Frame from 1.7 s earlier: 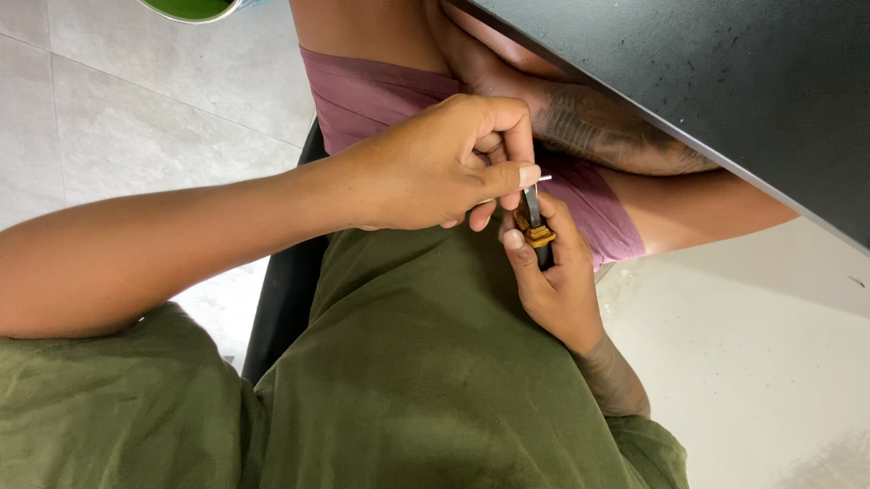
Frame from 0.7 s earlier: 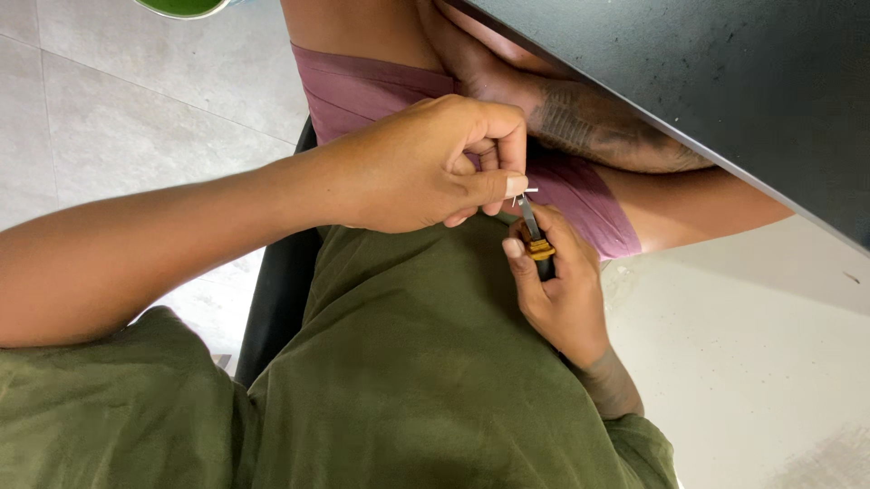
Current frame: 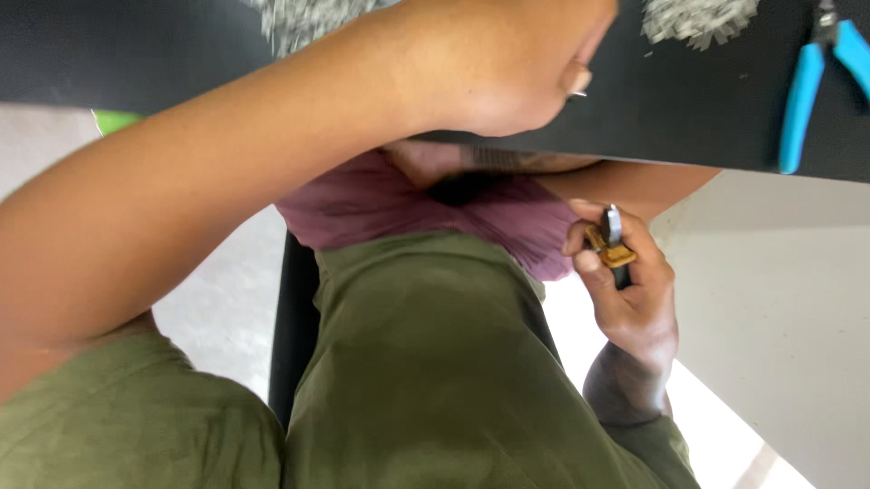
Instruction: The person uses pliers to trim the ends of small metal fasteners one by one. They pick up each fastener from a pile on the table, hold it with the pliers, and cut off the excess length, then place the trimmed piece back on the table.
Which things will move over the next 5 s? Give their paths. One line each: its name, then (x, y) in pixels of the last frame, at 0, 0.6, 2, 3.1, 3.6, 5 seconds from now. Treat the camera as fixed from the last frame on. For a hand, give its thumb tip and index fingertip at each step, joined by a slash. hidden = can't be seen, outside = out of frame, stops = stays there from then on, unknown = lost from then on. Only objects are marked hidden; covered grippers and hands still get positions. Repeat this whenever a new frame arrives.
yellow and black pliers: (614, 253) (553, 169) (479, 77) (568, 253) (478, 266) (500, 261)
yellow-handled awl: (574, 92) (488, 285) (463, 296) (445, 244) (406, 240) (416, 240)
small metal spring fastener: hidden hidden hidden (479, 228) (443, 224) (458, 224)
left hand: (577, 78)/(560, 80) (488, 286)/(470, 290) (486, 309)/(475, 304) (462, 255)/(475, 219) (423, 244)/(429, 229) (427, 233)/(440, 240)
right hand: (583, 255)/(580, 207) (528, 118)/(543, 121) (480, 58)/(460, 31) (520, 251)/(567, 220) (451, 264)/(451, 235) (466, 256)/(463, 240)

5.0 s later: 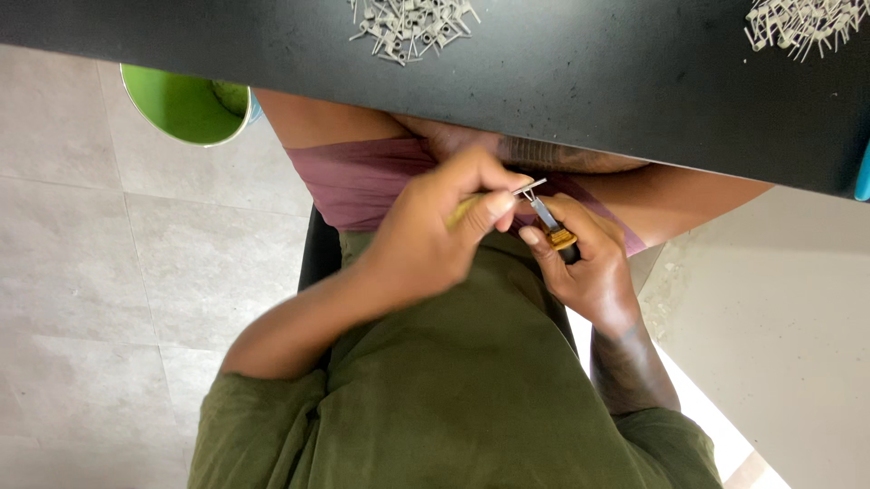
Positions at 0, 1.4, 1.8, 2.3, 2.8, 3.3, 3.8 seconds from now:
yellow and black pliers: (560, 238) (552, 250) (578, 274) (596, 311) (646, 266) (570, 258) (576, 251)
yellow-handled awl: (489, 202) (475, 204) (495, 235) (508, 371) (532, 242) (517, 220) (513, 205)
small metal spring fastener: (527, 192) (519, 203) (535, 239) (521, 367) (533, 284) (544, 209) (542, 201)
left hand: (508, 196)/(511, 207) (511, 191)/(505, 216) (528, 226)/(520, 244) (527, 364)/(483, 394) (534, 219)/(557, 237) (539, 198)/(541, 227) (536, 191)/(536, 220)
right hand: (524, 228)/(520, 210) (522, 234)/(522, 212) (546, 260)/(540, 244) (583, 305)/(551, 301) (598, 258)/(593, 231) (540, 241)/(542, 206) (540, 235)/(537, 210)

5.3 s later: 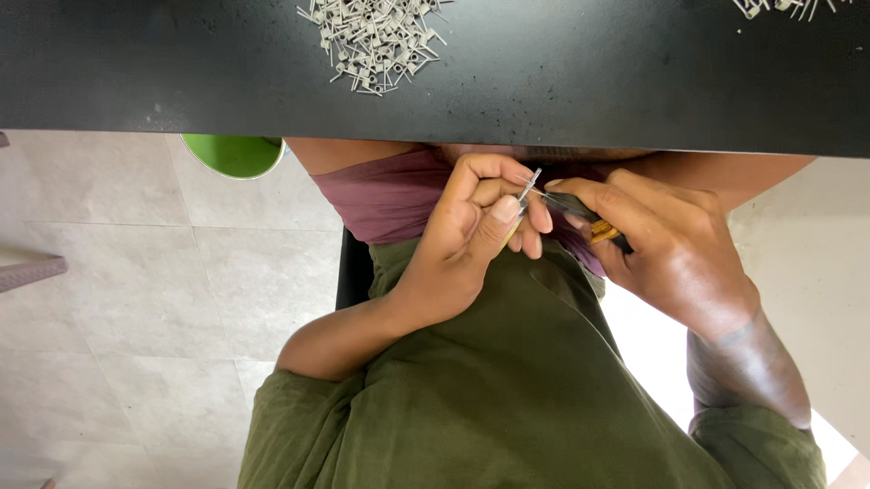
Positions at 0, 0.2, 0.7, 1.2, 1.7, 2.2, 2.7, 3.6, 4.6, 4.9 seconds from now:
yellow and black pliers: (602, 230) (605, 236) (569, 279) (547, 287) (554, 272) (556, 276) (564, 280) (542, 284) (539, 313) (542, 323)
yellow-handled awl: (518, 208) (525, 206) (477, 265) (447, 283) (463, 284) (468, 285) (477, 288) (470, 282) (450, 343) (457, 357)
small metal spring fastener: (534, 189) (531, 199) (490, 263) (457, 280) (466, 285) (471, 288) (480, 288) (475, 278) (456, 341) (463, 356)
left hand: (514, 204)/(524, 185) (522, 208)/(520, 198) (464, 263)/(480, 256) (433, 268)/(445, 274) (454, 272)/(455, 275) (466, 268)/(465, 278) (473, 275)/(473, 275) (468, 268)/(463, 274) (444, 330)/(451, 330) (457, 344)/(461, 345)
right hand: (587, 200)/(557, 190) (582, 200)/(571, 191) (563, 264)/(524, 212) (531, 271)/(496, 224) (536, 240)/(498, 222) (536, 238)/(497, 224) (536, 266)/(508, 229) (544, 255)/(504, 230) (549, 261)/(492, 278) (539, 280)/(501, 288)

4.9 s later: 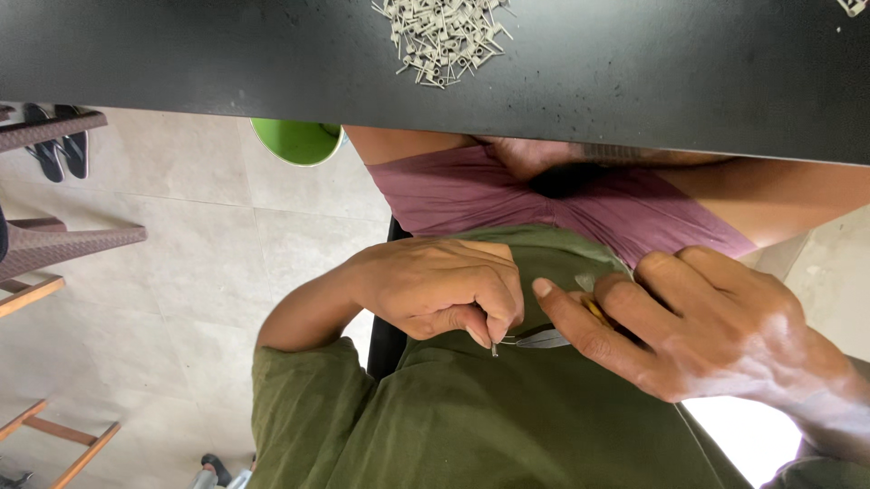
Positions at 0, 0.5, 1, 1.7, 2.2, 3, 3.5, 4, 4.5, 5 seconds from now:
yellow and black pliers: (582, 321) (667, 316) (555, 260) (553, 262) (556, 266) (848, 257) (825, 140) (668, 10) (766, 219) (720, 264)
yellow-handled awl: (492, 345) (504, 218) (513, 216) (510, 214) (503, 223) (767, 63) (625, 265) (601, 297) (559, 213) (564, 240)
small metal spring fastener: (498, 345) (516, 222) (536, 216) (533, 214) (528, 223) (660, 124) (786, 29) hidden hidden hidden
small metal spring fastener: outside outside outside outside outside outside outside outside (662, 198) (621, 223)
left hand: (493, 333)/(497, 335) (510, 213)/(504, 227) (525, 207)/(506, 218) (517, 205)/(500, 217) (511, 214)/(492, 223) (743, 44)/(742, 56) (620, 263)/(592, 270) (602, 298)/(590, 308) (587, 229)/(626, 165) (588, 259)/(614, 219)
right hand: (583, 277)/(543, 282) (655, 319)/(620, 277) (528, 264)/(525, 235) (526, 261)/(534, 233) (527, 265)/(530, 236) (801, 248)/(813, 192) (755, 97)/(826, 103) outside (642, 203)/(699, 183) (612, 255)/(705, 223)

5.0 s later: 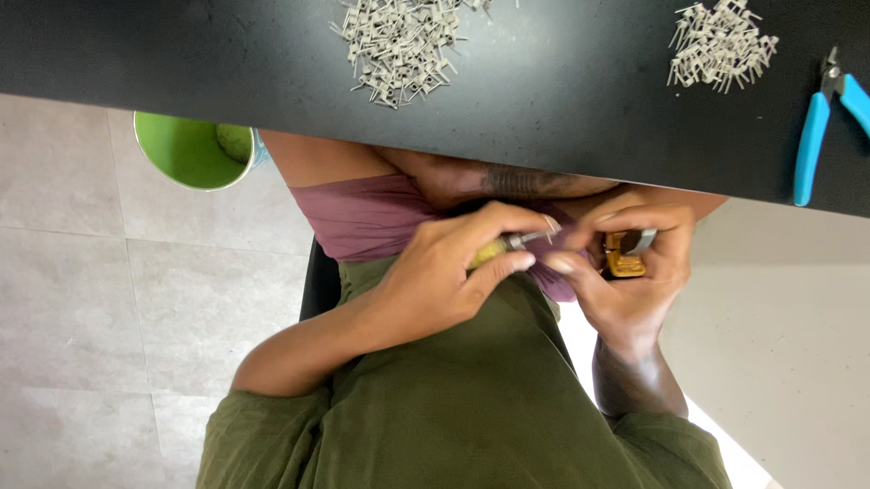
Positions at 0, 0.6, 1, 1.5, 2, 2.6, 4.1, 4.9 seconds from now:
yellow and black pliers: (625, 257) (518, 260) (519, 260) (525, 261) (534, 265) (538, 276) (570, 275) (549, 265)
yellow-handled awl: (507, 243) (459, 229) (461, 219) (464, 221) (465, 236) (466, 241) (484, 245) (489, 226)
small metal spring fastener: (549, 230) (497, 214) (496, 210) (497, 214) (505, 219) (513, 241) hidden (512, 224)
left hand: (529, 258)/(545, 225) (475, 231)/(479, 218) (477, 223)/(479, 203) (477, 225)/(485, 210) (484, 228)/(493, 229) (500, 228)/(498, 254) (513, 217)/(532, 235) (511, 212)/(516, 236)
right hand: (546, 255)/(613, 226) (495, 253)/(495, 230) (492, 255)/(494, 229) (499, 254)/(496, 231) (506, 256)/(502, 237) (509, 267)/(509, 246) (531, 266)/(530, 238) (519, 250)/(517, 230)

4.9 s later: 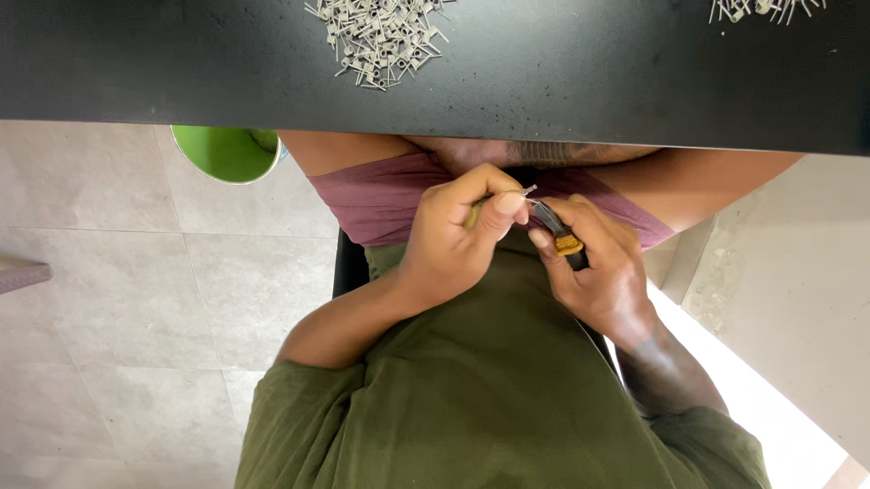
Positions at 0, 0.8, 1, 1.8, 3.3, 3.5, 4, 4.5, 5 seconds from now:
yellow and black pliers: (567, 243) (588, 240) (582, 241) (590, 243) (556, 265) (553, 266) (556, 270) (565, 284) (587, 310)
yellow-handled awl: (493, 206) (503, 236) (506, 225) (518, 211) (471, 275) (470, 275) (475, 277) (485, 285) (494, 302)
small metal spring fastener: (527, 198) (531, 213) (527, 204) (525, 212) (472, 280) (471, 280) (477, 282) (485, 288) (499, 301)
left hand: (516, 189)/(525, 215) (527, 196)/(513, 254) (518, 184)/(522, 236) (504, 209)/(504, 203) (466, 263)/(472, 266) (461, 267)/(467, 265) (471, 264)/(475, 267) (487, 262)/(479, 271) (497, 295)/(491, 287)
right hand: (533, 228)/(530, 206) (566, 223)/(549, 209) (563, 217)/(543, 206) (565, 211)/(561, 194) (541, 229)/(501, 217) (531, 248)/(500, 217) (540, 231)/(505, 218) (559, 256)/(528, 226) (538, 288)/(549, 256)

